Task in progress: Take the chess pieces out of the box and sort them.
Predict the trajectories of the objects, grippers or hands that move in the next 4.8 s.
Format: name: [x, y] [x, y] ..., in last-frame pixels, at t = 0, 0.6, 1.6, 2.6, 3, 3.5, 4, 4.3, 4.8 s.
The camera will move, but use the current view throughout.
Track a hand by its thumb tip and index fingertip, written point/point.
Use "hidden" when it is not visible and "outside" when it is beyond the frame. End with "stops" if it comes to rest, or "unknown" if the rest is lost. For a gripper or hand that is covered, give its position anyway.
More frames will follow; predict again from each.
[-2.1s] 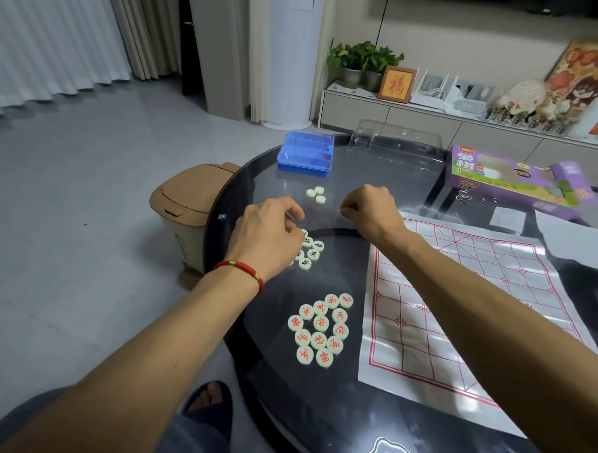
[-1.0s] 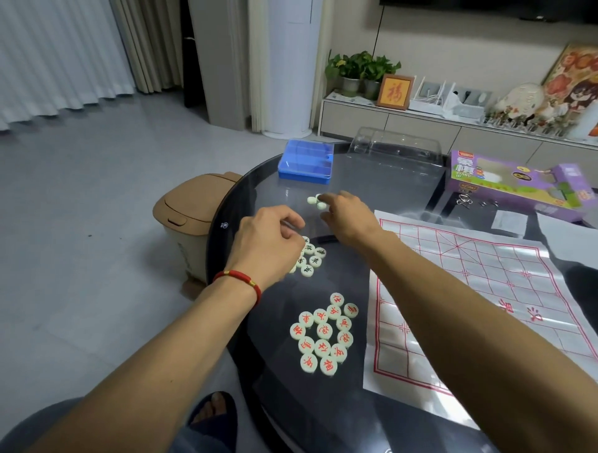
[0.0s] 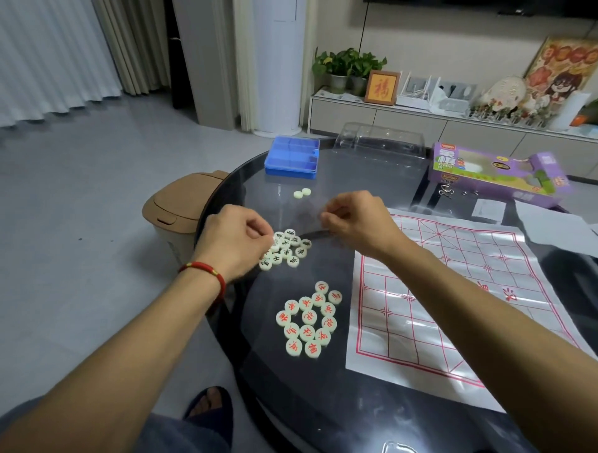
round chess piece, red character: [306, 191] [306, 192] [321, 243] [305, 290] stops
round chess piece, red character: [298, 194] [298, 194] [298, 194] [298, 194] [298, 194] [311, 215] [322, 233] [319, 259] [326, 280]
left hand: [269, 238]/[273, 239] [231, 243]/[242, 248] [271, 242]/[284, 234] [265, 235]/[270, 225] [257, 229]/[263, 218] [259, 221]/[264, 211] [255, 235]/[259, 225] [256, 257]/[254, 225] [262, 261]/[263, 223]
right hand: [324, 215]/[322, 220] [310, 204]/[311, 196] [324, 238]/[322, 239] [299, 285]/[292, 279] [321, 213]/[311, 196] [317, 213]/[318, 210] [330, 226]/[325, 230] [321, 250]/[318, 255] [320, 267]/[310, 266]

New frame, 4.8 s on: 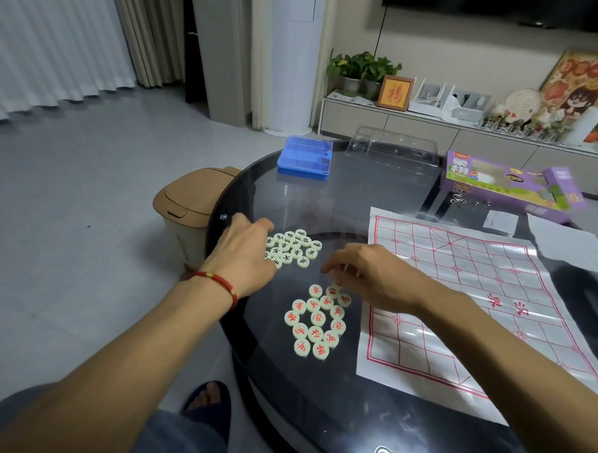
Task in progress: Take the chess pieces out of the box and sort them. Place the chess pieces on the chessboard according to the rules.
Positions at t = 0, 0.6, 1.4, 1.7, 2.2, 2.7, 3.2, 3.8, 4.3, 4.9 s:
round chess piece, red character: [344, 300] [344, 300] [344, 300] [344, 300] [344, 300] [344, 300] [344, 300] [343, 304] [422, 247] [446, 259]
round chess piece, red character: [337, 312] [337, 312] [337, 312] [337, 312] [337, 312] [337, 312] [337, 312] [332, 302] [414, 244] [432, 251]
round chess piece, red character: [332, 291] [332, 291] [332, 288] [332, 288] [359, 271] [415, 265] [470, 260] stops
round chess piece, red character: [336, 283] [483, 266] stops
left hand: [273, 260]/[276, 222] [314, 347]/[313, 260] [320, 319]/[316, 263] [321, 307]/[316, 259] [328, 265]/[333, 245] [346, 260]/[353, 248] [321, 287]/[334, 277] [318, 279]/[326, 269] [318, 268]/[330, 263] [306, 284]/[317, 278]
right hand: [330, 269]/[320, 267] [337, 294]/[317, 274] [337, 290]/[321, 276] [330, 286]/[319, 272] [361, 275]/[354, 264] [464, 261]/[458, 249] [355, 321]/[340, 299] [329, 303]/[326, 287] [410, 242]/[415, 243] [324, 310]/[316, 288]

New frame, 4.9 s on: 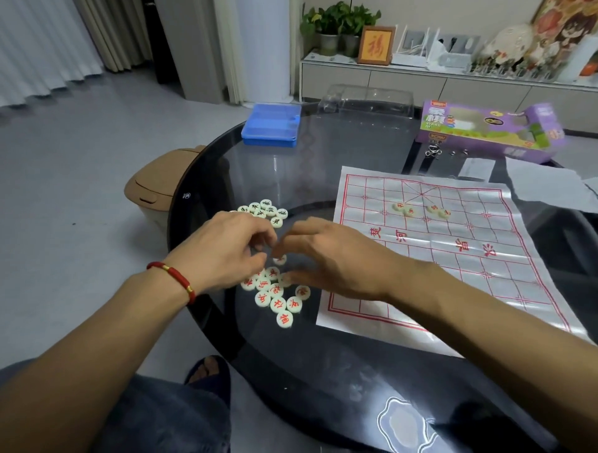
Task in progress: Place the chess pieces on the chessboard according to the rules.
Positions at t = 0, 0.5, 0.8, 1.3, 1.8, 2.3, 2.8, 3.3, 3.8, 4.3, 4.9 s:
round chess piece, red character: [294, 305] [294, 305] [294, 305] [294, 305] [294, 305] [294, 305] [294, 305] [347, 239] [428, 217] [432, 223] [432, 223]
round chess piece, red character: [303, 292] [303, 292] [303, 292] [303, 292] [303, 292] [303, 292] [305, 294] [290, 278] [286, 277] [290, 271] [271, 268]
round chess piece, red character: [284, 279] [298, 263] [298, 260] [297, 253] [426, 194] [444, 206] [467, 222] stops
round chess piece, red character: [279, 259] [294, 252] hidden hidden hidden hidden [457, 215] stops
left hand: [266, 253]/[278, 246] [280, 266]/[278, 256] [279, 259]/[280, 255] [279, 248]/[284, 242] [304, 236]/[311, 231] [291, 233]/[303, 233] [270, 282]/[279, 269] [280, 274]/[291, 263] [295, 278]/[303, 272] [294, 259]/[304, 261] [259, 253]/[272, 249]
right hand: [282, 276]/[275, 256] [295, 252]/[290, 243] [288, 249]/[289, 242] [296, 249]/[293, 239] [423, 194]/[425, 188] [427, 196]/[422, 199] [292, 310]/[283, 293] [347, 242]/[340, 234] [426, 216]/[422, 202] [329, 244]/[323, 241] [268, 275]/[262, 254]

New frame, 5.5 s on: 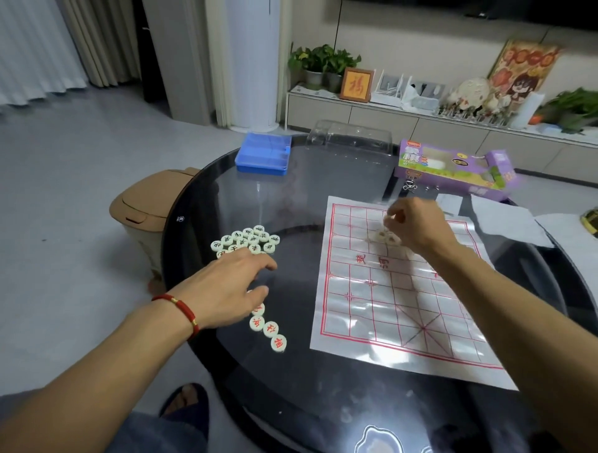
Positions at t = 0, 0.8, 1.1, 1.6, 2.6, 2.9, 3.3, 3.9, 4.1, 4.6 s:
round chess piece, red character: [278, 343] [278, 343] [269, 331] hidden hidden hidden hidden hidden hidden hidden
round chess piece, red character: [257, 322] [257, 322] [257, 322] [257, 322] [257, 322] [257, 322] [262, 322] [276, 314] [278, 314] [368, 218]
round chess piece, red character: [258, 308] [258, 308] [258, 308] [258, 308] [258, 308] [258, 308] [271, 308] [289, 308] [288, 308] hidden
round chess piece, red character: [252, 296] [252, 296] [252, 296] [252, 296] [252, 296] [252, 296] [252, 296] [264, 298] [266, 299] [323, 254]
left hand: [272, 282]/[282, 259] [250, 320]/[275, 283] [260, 328]/[280, 281] [324, 299]/[326, 254] [324, 269]/[339, 262] [244, 291]/[261, 281] [245, 316]/[266, 272] [272, 303]/[288, 279] [274, 300]/[282, 295] [326, 252]/[327, 250]
right hand: [389, 219]/[391, 217] [253, 355]/[268, 304] [272, 347]/[282, 334] [385, 244]/[392, 240] [416, 211]/[413, 214] [292, 295]/[292, 277] [259, 323]/[258, 312] [276, 314]/[269, 301] [279, 313]/[270, 299] [366, 220]/[368, 215]

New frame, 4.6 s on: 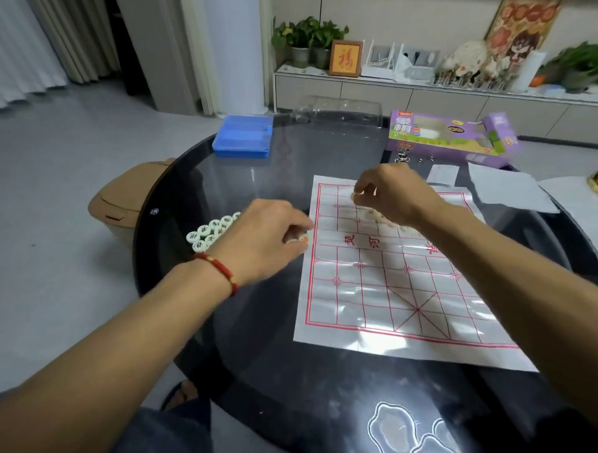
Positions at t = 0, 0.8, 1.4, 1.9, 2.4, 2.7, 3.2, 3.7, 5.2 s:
round chess piece, red character: [304, 238] [368, 223] hidden hidden hidden hidden hidden hidden hidden
round chess piece, black character: [255, 226] [255, 226] [255, 226] [260, 241] [273, 240] [341, 237] [410, 274] [371, 284] [371, 284]
round chess piece, black character: [250, 235] [250, 235] [250, 235] [289, 236] [328, 237] [352, 237] [371, 265] [389, 291] [389, 291]
round chess piece, black character: [241, 245] [241, 245] [241, 245] [244, 244] [256, 254] [257, 255] [351, 271] [349, 283] [349, 283]
round chess piece, black character: hidden [226, 242] hidden hidden [244, 251] [266, 259] [300, 270] [334, 282] [334, 282]
left hand: [307, 235]/[309, 233] [371, 217]/[376, 205] [217, 224]/[236, 217] [242, 243]/[246, 240] [253, 251]/[255, 241] [262, 252]/[260, 248] [357, 269]/[368, 256] [353, 264]/[358, 252] [218, 251]/[224, 251]
right hand: [353, 198]/[356, 193] [385, 171]/[379, 174] [282, 224]/[273, 216] [265, 235]/[259, 237] [270, 240]/[269, 237] [341, 243]/[331, 228] [419, 283]/[403, 264] [436, 264]/[421, 245] [244, 239]/[235, 232]

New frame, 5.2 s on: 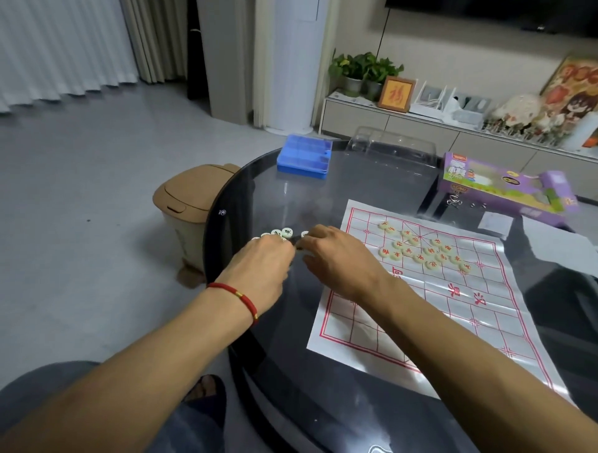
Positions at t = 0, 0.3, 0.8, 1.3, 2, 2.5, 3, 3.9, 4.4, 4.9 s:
round chess piece, black character: hidden [285, 266] [290, 270] [289, 269] [350, 307] [399, 337] stops
round chess piece, black character: hidden [300, 247] [401, 274] [447, 315] hidden hidden hidden [448, 322] [448, 322] hidden
round chess piece, black character: [308, 234] [308, 234] [308, 234] [308, 234] [308, 234] [308, 234] [293, 234] [471, 317] [456, 357] [456, 357]
round chess piece, black character: hidden hidden hidden hidden [282, 251] [279, 252] [276, 253] [344, 275] [430, 300] hidden
left hand: [281, 260]/[286, 260] [286, 263]/[286, 259] [289, 270]/[291, 265] [295, 266]/[297, 262] [417, 334]/[437, 316] [279, 248]/[280, 237] [277, 257]/[278, 244] [337, 269]/[342, 261] [419, 299]/[427, 289] [286, 239]/[299, 224]
right hand: [304, 253]/[295, 245] [296, 249]/[297, 245] [403, 280]/[390, 265] [446, 321]/[433, 302] [453, 317]/[436, 302] [326, 245]/[314, 239] [293, 234]/[291, 229] [472, 326]/[460, 312] [471, 354]/[458, 339] [357, 258]/[347, 251]

